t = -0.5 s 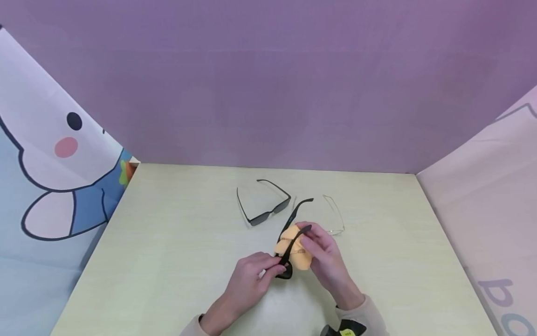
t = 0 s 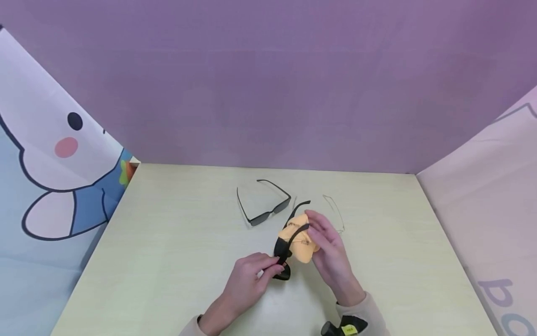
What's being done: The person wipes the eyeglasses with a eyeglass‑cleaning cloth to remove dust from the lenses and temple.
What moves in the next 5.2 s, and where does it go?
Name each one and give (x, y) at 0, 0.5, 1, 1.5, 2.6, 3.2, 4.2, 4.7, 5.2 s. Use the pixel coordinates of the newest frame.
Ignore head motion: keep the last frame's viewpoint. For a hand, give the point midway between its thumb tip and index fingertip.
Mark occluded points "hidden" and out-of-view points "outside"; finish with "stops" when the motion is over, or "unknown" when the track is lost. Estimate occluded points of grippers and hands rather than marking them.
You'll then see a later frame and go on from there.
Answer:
orange cleaning cloth: (299, 238) (296, 241) (287, 252) (287, 251) (294, 241) (297, 231) (293, 235) (292, 238) (299, 226)
right hand: (303, 225) (301, 225) (290, 236) (289, 236) (293, 231) (292, 228) (294, 227) (291, 229) (298, 221)

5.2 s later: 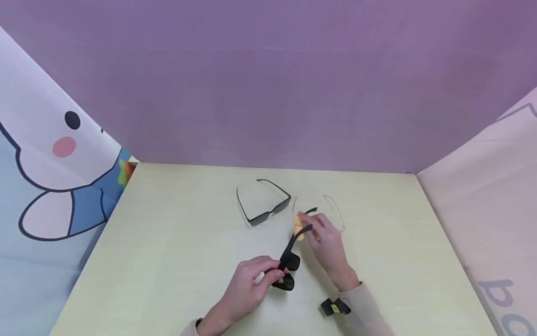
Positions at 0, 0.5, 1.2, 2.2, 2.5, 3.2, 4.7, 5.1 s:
orange cleaning cloth: (300, 227) (301, 224) (301, 226) (299, 238) (297, 239) (296, 238) (300, 232) (304, 229)
right hand: (298, 221) (301, 217) (302, 220) (305, 227) (301, 230) (303, 228) (308, 222) (312, 221)

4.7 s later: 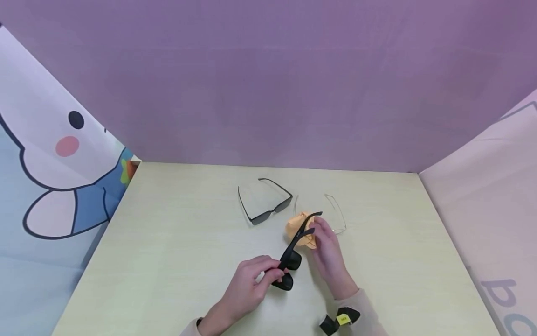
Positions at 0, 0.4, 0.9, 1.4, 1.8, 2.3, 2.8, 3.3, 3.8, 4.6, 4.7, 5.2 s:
thick-framed black sunglasses: (285, 266) (286, 267) (277, 265) (247, 243) (206, 217) (184, 221) (182, 224) stops
orange cleaning cloth: (301, 231) (305, 228) (298, 242) (301, 247) stops
left hand: (283, 273) (283, 273) (272, 270) (239, 252) (210, 226) (206, 225) (205, 231) (213, 229) (243, 222) (251, 220) stops
right hand: (309, 221) (313, 220) (302, 232) (304, 237) stops

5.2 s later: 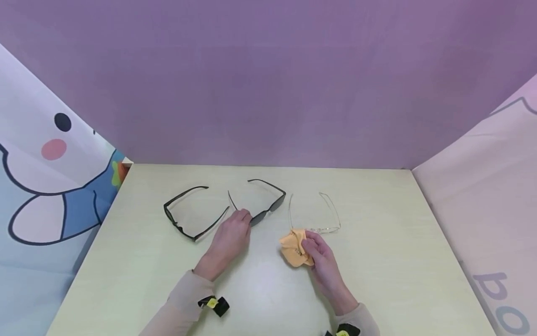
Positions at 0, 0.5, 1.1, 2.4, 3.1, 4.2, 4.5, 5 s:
thin-framed dark sunglasses: (268, 211) (272, 206) (282, 227) (281, 224) (280, 221) stops
orange cleaning cloth: (295, 248) (301, 239) (283, 233) (284, 232) (283, 231) (276, 240) (282, 231) (280, 233)
left hand: (248, 222) (259, 235) (272, 261) (275, 258) stops
right hand: (300, 238) (309, 231) (283, 243) (280, 245) (280, 244) (274, 252) (276, 244) (276, 245)

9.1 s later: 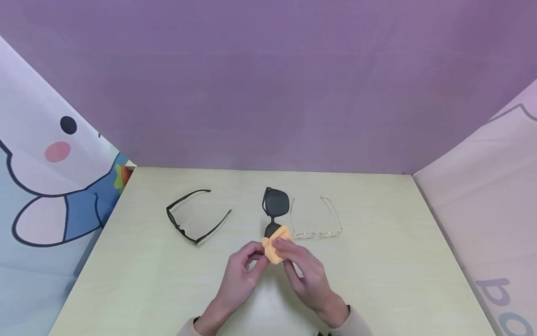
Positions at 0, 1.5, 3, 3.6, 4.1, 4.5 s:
thin-framed dark sunglasses: (273, 220) (284, 238) stops
orange cleaning cloth: (277, 245) (295, 210) (289, 230) (289, 229) (296, 216) (289, 228)
left hand: (271, 256) (270, 270) stops
right hand: (279, 258) (297, 221) (288, 243) (287, 241) (294, 228) (287, 241)

